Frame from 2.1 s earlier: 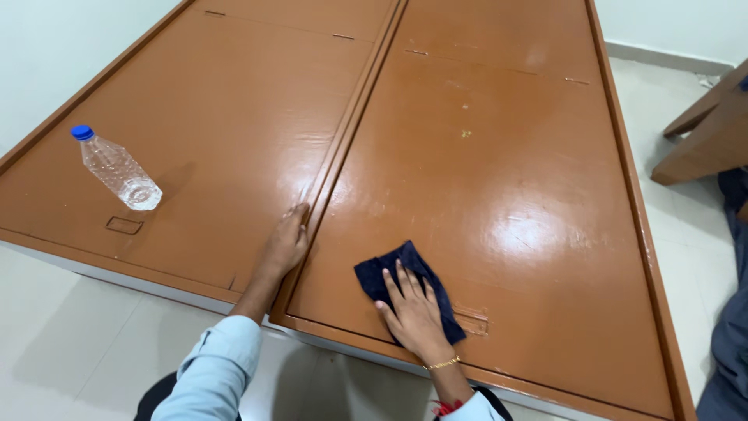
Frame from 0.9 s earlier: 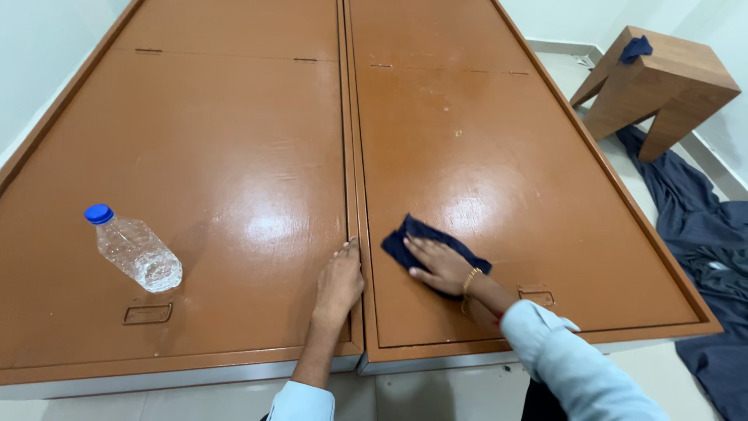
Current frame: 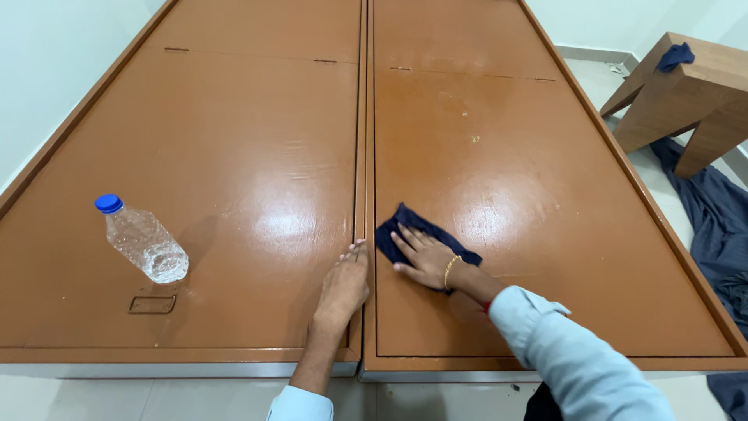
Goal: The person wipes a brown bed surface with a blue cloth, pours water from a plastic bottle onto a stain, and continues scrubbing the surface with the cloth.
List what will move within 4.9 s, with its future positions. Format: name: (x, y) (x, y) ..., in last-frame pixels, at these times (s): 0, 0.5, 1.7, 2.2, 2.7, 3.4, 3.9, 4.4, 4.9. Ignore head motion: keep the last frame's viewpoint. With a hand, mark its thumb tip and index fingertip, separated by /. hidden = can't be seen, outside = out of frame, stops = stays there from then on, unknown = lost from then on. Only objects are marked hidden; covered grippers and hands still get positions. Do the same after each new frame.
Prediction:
dark blue cloth: (423, 246) (425, 248) (468, 231) (458, 226) (421, 232) (403, 221) (392, 232) (400, 249) (397, 241)
right hand: (394, 263)/(394, 230) (406, 260)/(403, 236) (459, 225)/(444, 202) (452, 219)/(440, 197) (412, 229)/(390, 210) (375, 217)/(379, 196) (371, 224)/(376, 200) (380, 250)/(381, 218) (379, 248)/(382, 214)

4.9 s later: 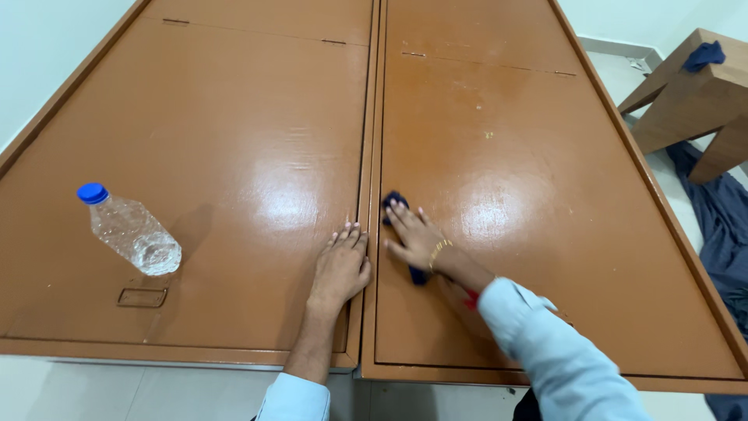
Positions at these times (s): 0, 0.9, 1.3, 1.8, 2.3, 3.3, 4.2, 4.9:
dark blue cloth: (406, 239) (434, 241) (441, 238) (436, 197) (472, 213) (410, 195) (396, 217) (412, 206)
left hand: (364, 259)/(362, 233) (361, 261)/(359, 233) (374, 213)/(370, 192) (368, 221)/(371, 194) (366, 219)/(373, 195) (363, 218)/(371, 189) (370, 209)/(373, 185) (366, 216)/(373, 185)
right hand: (386, 244)/(392, 209) (419, 236)/(425, 205) (425, 237)/(432, 208) (422, 191)/(431, 169) (455, 208)/(467, 184) (398, 195)/(400, 170) (388, 216)/(382, 189) (406, 202)/(403, 176)

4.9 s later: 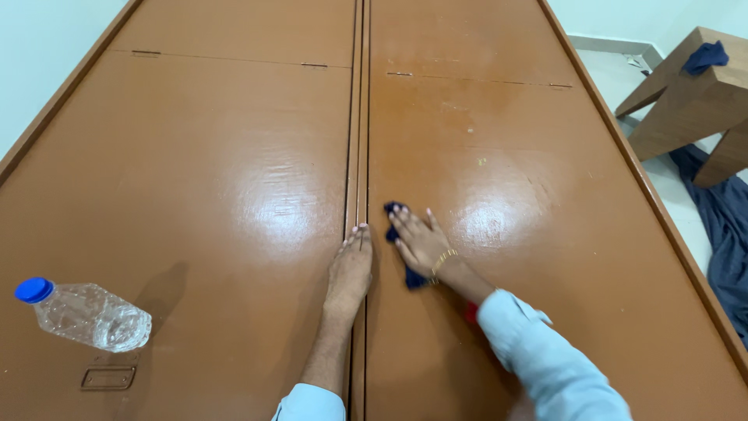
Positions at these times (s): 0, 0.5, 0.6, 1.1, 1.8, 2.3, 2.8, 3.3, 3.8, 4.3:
dark blue cloth: (406, 246) (418, 260) (415, 256) (410, 234) (413, 232) (434, 211) (465, 232) (447, 246) (430, 213) (405, 223)
left hand: (357, 260)/(363, 226) (357, 259)/(360, 226) (358, 259)/(360, 227) (353, 262)/(360, 228) (353, 265)/(359, 230) (351, 263)/(359, 230) (351, 261)/(358, 231) (343, 263)/(354, 231) (344, 253)/(345, 232) (350, 251)/(350, 232)
right hand: (399, 241)/(394, 213) (410, 261)/(405, 233) (406, 256)/(402, 226) (402, 234)/(401, 209) (402, 233)/(401, 206) (421, 208)/(429, 184) (455, 228)/(462, 202) (436, 247)/(437, 218) (416, 215)/(421, 188) (393, 223)/(391, 195)

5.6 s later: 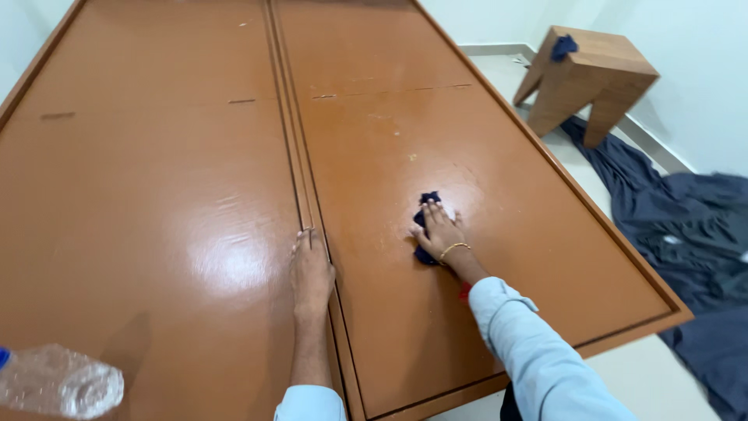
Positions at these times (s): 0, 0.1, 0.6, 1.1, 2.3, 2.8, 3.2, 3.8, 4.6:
dark blue cloth: (429, 228) (413, 234) (410, 264) (367, 293) (447, 259) (455, 249) (360, 285) (389, 282) (380, 307)
clear plastic bottle with blue cap: (58, 382) (58, 382) (58, 382) (58, 382) (58, 382) (58, 382) (58, 382) (58, 382) (117, 345)
left hand: (316, 255)/(310, 229) (318, 258)/(313, 231) (318, 262)/(314, 235) (314, 262)/(310, 234) (317, 277)/(320, 253) (321, 277)/(320, 255) (324, 273)/(322, 254) (300, 299)/(290, 278) (146, 337)/(103, 331)
right hand: (411, 228)/(425, 201) (399, 239)/(406, 216) (397, 267)/(406, 235) (354, 301)/(354, 266) (438, 267)/(441, 237) (440, 252)/(451, 222) (348, 297)/(344, 261) (392, 274)/(378, 262) (394, 270)/(374, 270)

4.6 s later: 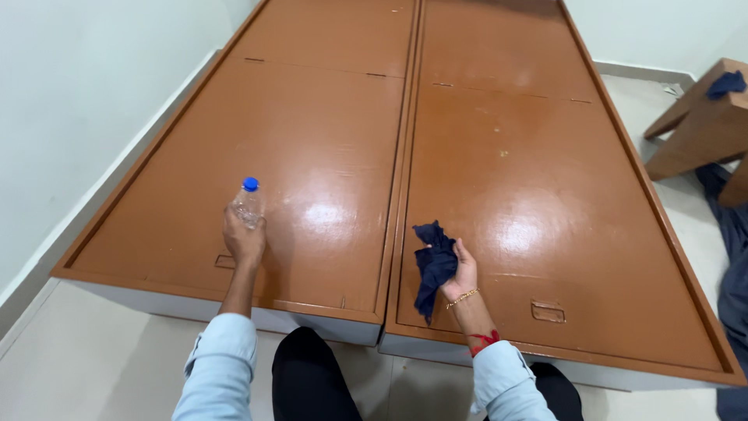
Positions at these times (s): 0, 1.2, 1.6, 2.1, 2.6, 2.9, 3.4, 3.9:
dark blue cloth: (435, 267) (447, 252) (453, 264) (449, 262) (425, 250) (377, 250) (351, 252) (380, 228)
clear plastic bottle with blue cap: (247, 213) (338, 229) (345, 232) (364, 237) (339, 225) (317, 217) (291, 223) (283, 217)
left hand: (262, 219)/(238, 204) (348, 240)/(334, 208) (352, 247)/(342, 214) (365, 254)/(363, 216) (337, 238)/(345, 209) (314, 226)/(330, 202) (291, 231)/(307, 206) (283, 218)/(292, 199)
right hand: (457, 239)/(440, 234) (460, 270)/(469, 250) (451, 257)/(460, 252) (457, 247)/(454, 239) (441, 236)/(436, 228) (396, 228)/(380, 232) (363, 236)/(356, 237) (391, 230)/(385, 219)

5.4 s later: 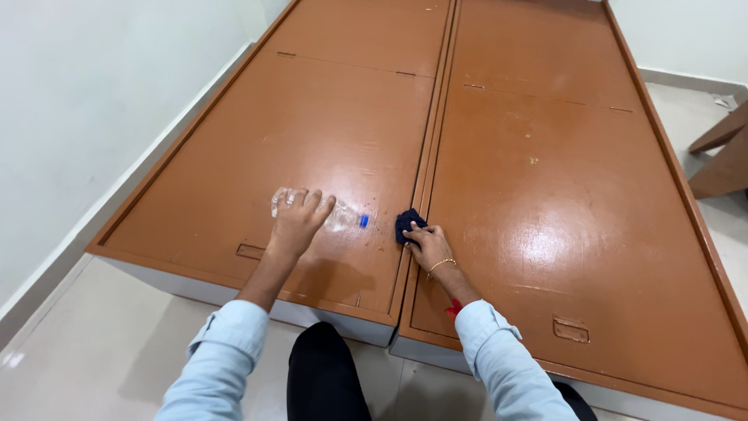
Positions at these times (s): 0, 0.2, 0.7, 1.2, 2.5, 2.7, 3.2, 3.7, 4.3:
dark blue cloth: (409, 228) (407, 225) (406, 225) (410, 225) (367, 224) (364, 226) (398, 231) (397, 241) (365, 241)
clear plastic bottle with blue cap: (319, 210) (291, 230) (246, 207) (207, 189) (296, 181) (301, 184) (222, 206) (188, 226) (174, 208)
left hand: (315, 213)/(330, 197) (290, 230)/(301, 217) (246, 203)/(253, 189) (207, 193)/(213, 170) (292, 191)/(306, 167) (297, 190)/(311, 170) (232, 208)/(207, 186) (212, 214)/(189, 200) (290, 254)/(271, 250)
right hand: (407, 244)/(405, 232) (406, 244)/(404, 231) (412, 241)/(403, 230) (413, 242)/(407, 230) (378, 217)/(361, 217) (375, 220)/(357, 220) (397, 229)/(395, 220) (398, 259)/(401, 241) (391, 252)/(378, 233)

